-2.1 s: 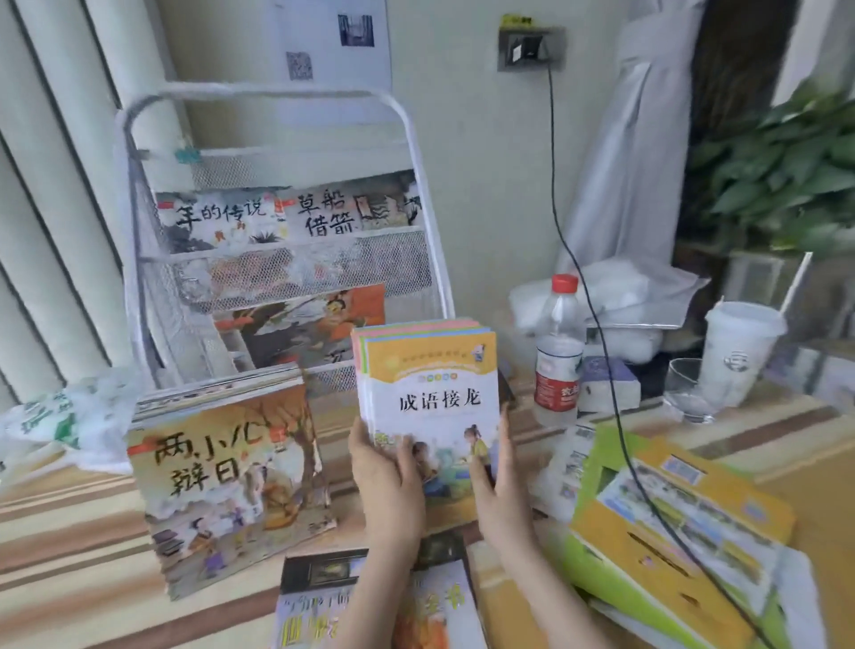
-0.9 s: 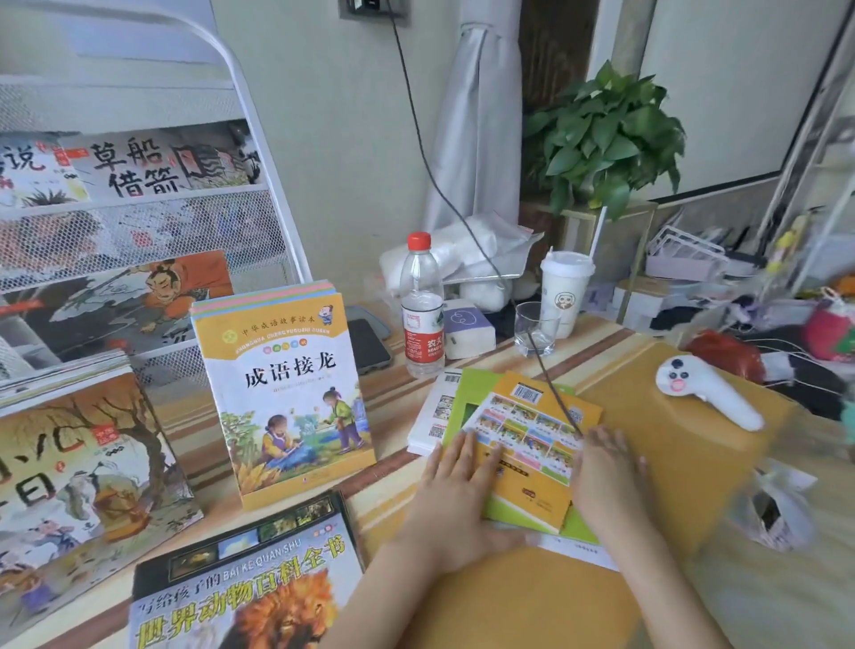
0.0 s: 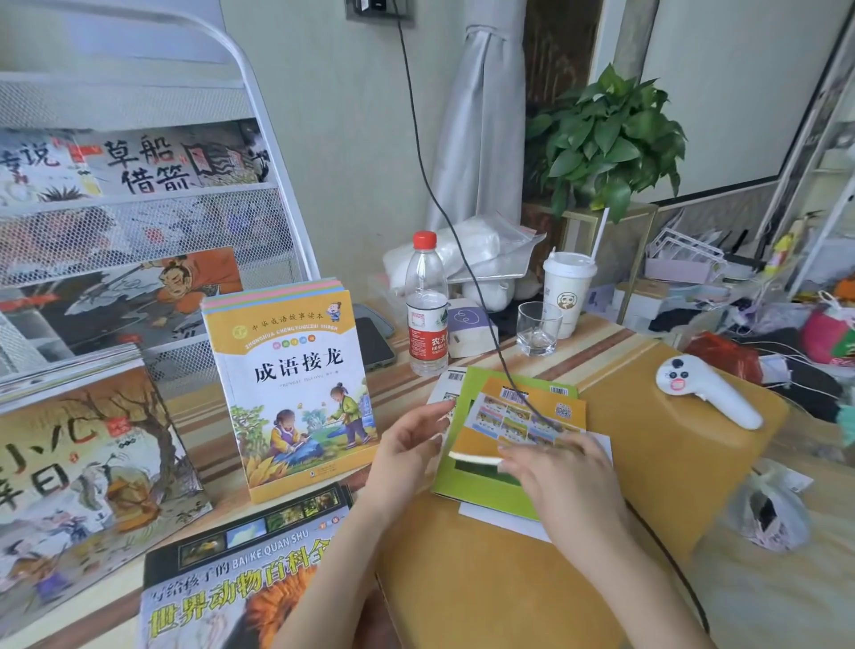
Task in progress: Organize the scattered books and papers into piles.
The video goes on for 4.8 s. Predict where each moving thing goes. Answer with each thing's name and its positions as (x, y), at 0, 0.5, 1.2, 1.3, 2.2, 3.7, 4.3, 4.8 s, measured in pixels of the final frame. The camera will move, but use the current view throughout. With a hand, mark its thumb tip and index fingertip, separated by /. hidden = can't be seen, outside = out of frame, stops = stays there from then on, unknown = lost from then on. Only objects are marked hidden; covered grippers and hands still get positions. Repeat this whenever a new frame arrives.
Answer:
stack of yellow idiom books: (294, 388) (294, 388) (278, 294) stops
yellow idiom story book (成语故事): (521, 426) (472, 367) (290, 379) (289, 389) stops
green insect book: (492, 479) (492, 479) (492, 479) (492, 479) (512, 458) outside outside outside
bunch of white picture booklets (老鼠嫁女): (449, 388) (449, 388) (449, 388) (449, 388) (449, 388) (449, 388) (449, 388) (500, 435)
left hand: (442, 445)/(457, 407) (433, 378)/(434, 364) (256, 375)/(211, 358) (248, 377)/(205, 357) (458, 459)/(475, 416) (188, 643)/(152, 568) (256, 508)/(259, 464) (443, 434)/(415, 419)
right hand: (493, 463)/(492, 453) (508, 321)/(527, 273) (333, 399)/(358, 358) (341, 399)/(357, 360) (466, 431)/(446, 442) (312, 543)/(323, 487) (429, 439)/(413, 430) (484, 464)/(495, 439)

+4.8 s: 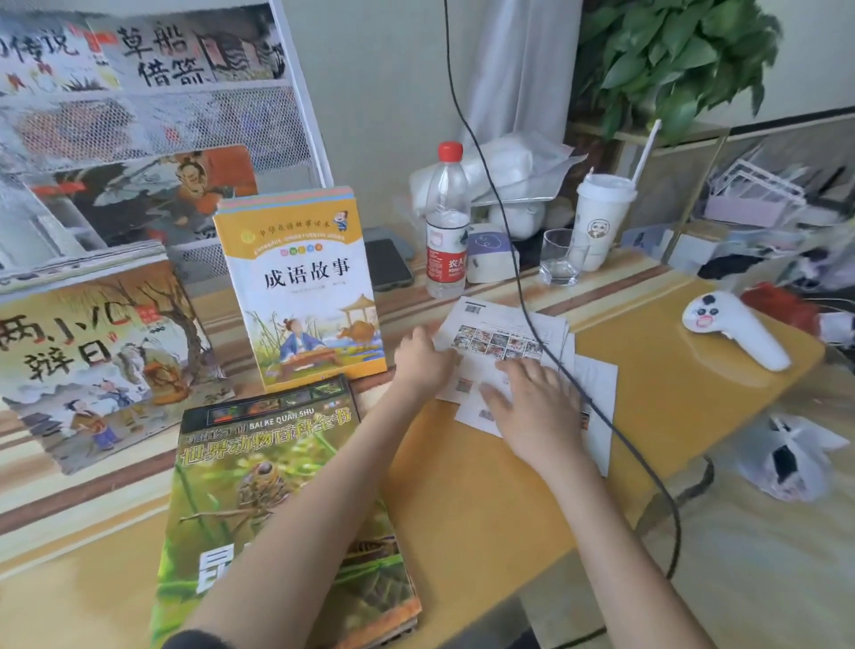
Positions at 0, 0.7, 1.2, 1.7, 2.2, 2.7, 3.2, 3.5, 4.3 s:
bunch of white picture booklets (老鼠嫁女): (505, 355) (518, 370) (492, 377) (462, 379) (480, 313) (482, 337) (488, 325) (463, 388) (110, 331)
left hand: (450, 350)/(426, 336) (499, 365)/(473, 339) (476, 357)/(447, 348) (419, 338)/(408, 343) (366, 311)/(393, 329) (392, 324)/(399, 374) (396, 324)/(420, 371) (454, 388)/(445, 361) (73, 304)/outside
right hand: (485, 379)/(501, 359) (587, 322)/(585, 321) (576, 340)/(562, 335) (525, 417)/(504, 367) (520, 316)/(531, 285) (522, 338)/(519, 314) (525, 330)/(540, 299) (505, 332)/(501, 308) (169, 284)/(188, 258)

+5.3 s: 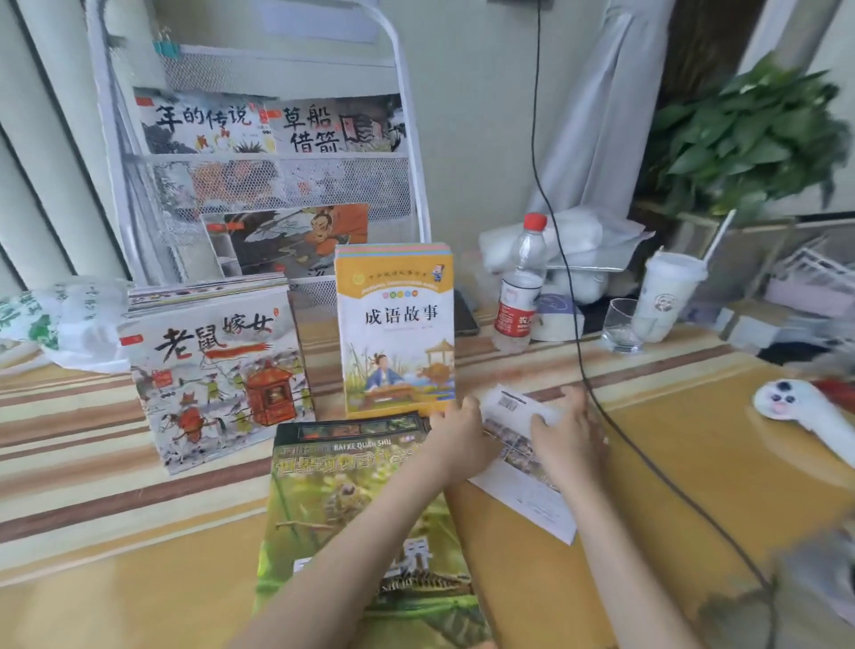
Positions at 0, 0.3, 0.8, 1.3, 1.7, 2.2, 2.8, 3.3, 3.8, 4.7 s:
stack of yellow idiom books: (394, 250) (394, 250) (394, 250) (394, 250) (394, 250) (394, 250) (394, 250) (394, 250) (399, 328) (391, 293)
yellow idiom story book (成语故事): (397, 335) (397, 335) (397, 335) (397, 335) (397, 335) (397, 335) (397, 335) (397, 335) (398, 334) (391, 314)
picture booklet with goddess cover (女娲补天): (528, 458) (543, 463) (525, 380) (374, 322) (219, 360) (215, 372) (225, 367) (229, 369) (221, 382) (221, 382)
left hand: (492, 438)/(474, 404) (499, 419)/(479, 400) (446, 365)/(477, 370) (300, 326)/(293, 328) (170, 388)/(153, 367) (183, 383)/(157, 370) (207, 379)/(156, 364) (205, 382)/(160, 368) (382, 351)/(345, 319) (368, 299)/(346, 286)
right hand: (540, 416)/(564, 389) (560, 427)/(559, 405) (596, 398)/(581, 382) (423, 327)/(436, 303) (284, 355)/(309, 320) (282, 360)/(310, 319) (281, 359)/(307, 320) (285, 365)/(312, 318) (437, 304)/(466, 306) (439, 293)/(441, 286)

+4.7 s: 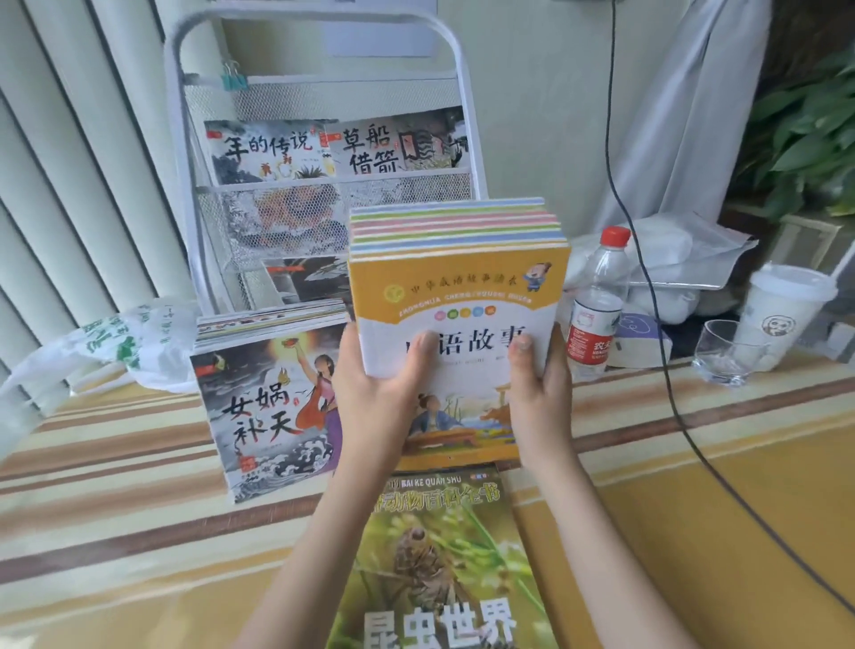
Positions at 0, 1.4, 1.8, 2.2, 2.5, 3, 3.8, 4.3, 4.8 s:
stack of yellow idiom books: (457, 335) (621, 491) (618, 501) (625, 509) (637, 492) stops
yellow idiom story book (成语故事): (457, 359) (621, 478) (617, 489) (628, 495) (643, 477) stops
green insect book: (438, 575) (438, 575) (438, 575) (438, 575) (435, 600) (430, 588) (448, 501) (458, 526) (450, 585)
stack of animal encyclopedias with lion cover: hidden outside outside outside outside outside (428, 378) outside outside
left hand: (429, 337)/(404, 320) (583, 440)/(560, 457) (573, 451)/(529, 433) (541, 457)/(503, 417) (385, 483)/(365, 458) (352, 467)/(344, 485) (384, 388)/(354, 355) (402, 421)/(355, 422) (379, 483)/(320, 465)
right hand: (510, 329)/(510, 319) (645, 426)/(663, 450) (631, 431)/(666, 448) (603, 423)/(628, 380) (463, 515)/(482, 457) (462, 518)/(473, 471) (501, 388)/(503, 365) (471, 385)/(518, 368) (464, 473)/(484, 423)

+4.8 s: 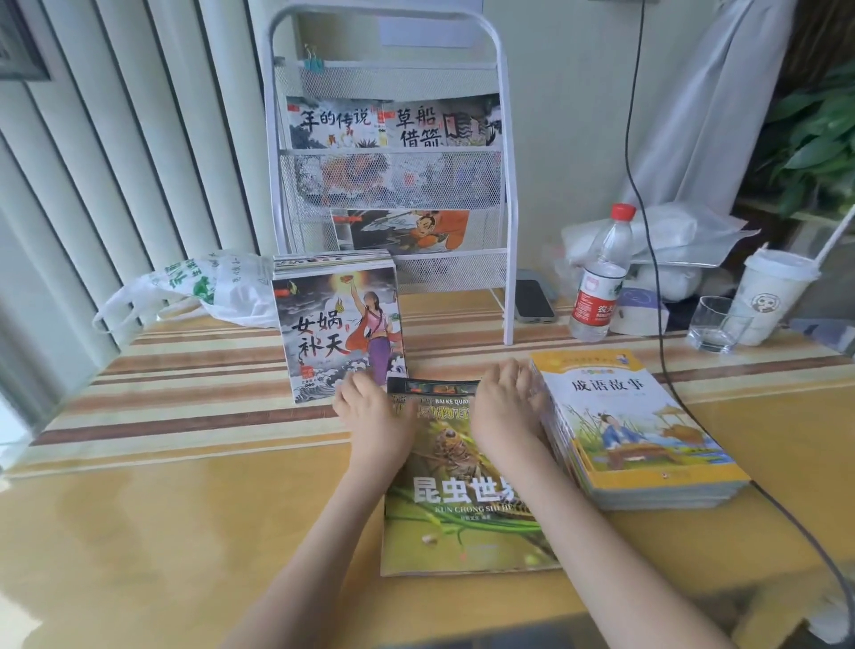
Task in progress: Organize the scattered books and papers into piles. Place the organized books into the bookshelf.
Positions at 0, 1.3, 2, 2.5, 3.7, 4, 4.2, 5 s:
green insect book: (461, 475) (471, 460) stops
stack of animal encyclopedias with lion cover: (461, 573) hidden (384, 557) (384, 557) (384, 557) hidden hidden hidden
picture booklet with goddess cover (女娲补天): (341, 335) (283, 334) (266, 418) (272, 410) (266, 464) stops
stack of picture booklets (两小儿辩日): (333, 264) (262, 246) (223, 344) (228, 327) (172, 432) stops
left hand: (412, 388)/(366, 373) (237, 282)/(201, 287) (199, 403)/(166, 377) (202, 356)/(175, 357) (247, 389)/(233, 362) (286, 224)/(265, 249) (293, 222)/(291, 248) (272, 243)/(270, 265)
right hand: (478, 390)/(497, 355) (319, 285)/(328, 280) (297, 353)/(294, 363) (298, 333)/(294, 345) (265, 395)/(287, 352) (456, 261)/(485, 236) (512, 248)/(522, 262) (527, 268)/(525, 291)

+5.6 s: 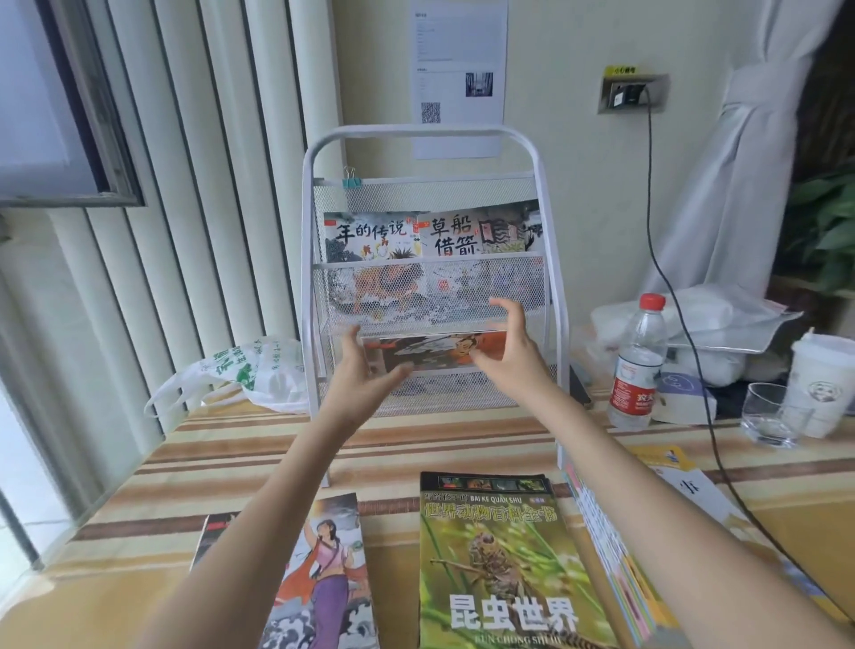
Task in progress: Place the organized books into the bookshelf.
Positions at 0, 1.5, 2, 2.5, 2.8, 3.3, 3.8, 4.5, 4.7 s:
orange and gray picture booklet (沉香救母): (436, 355) (403, 338) (402, 339) (403, 338) (401, 327) (463, 353) (430, 479) (451, 488) (430, 482)
bunch of gray picture booklets (草船借箭, 年的传说): (432, 238) (389, 248) (389, 253) (401, 231) (438, 149) (482, 232) (467, 397) (478, 425) (477, 403)
left hand: (418, 367)/(375, 330) (376, 332)/(360, 333) (376, 332)/(361, 336) (375, 331)/(362, 337) (371, 322)/(361, 329) (378, 280)/(371, 246) (353, 364)/(386, 372) (446, 441)/(444, 436) (442, 424)/(439, 410)
right hand: (470, 351)/(487, 301) (365, 231)/(375, 208) (357, 256)/(369, 211) (375, 225)/(385, 215) (435, 102)/(449, 81) (460, 169)/(457, 141) (452, 347)/(456, 305) (548, 393)/(522, 400) (572, 365)/(542, 363)

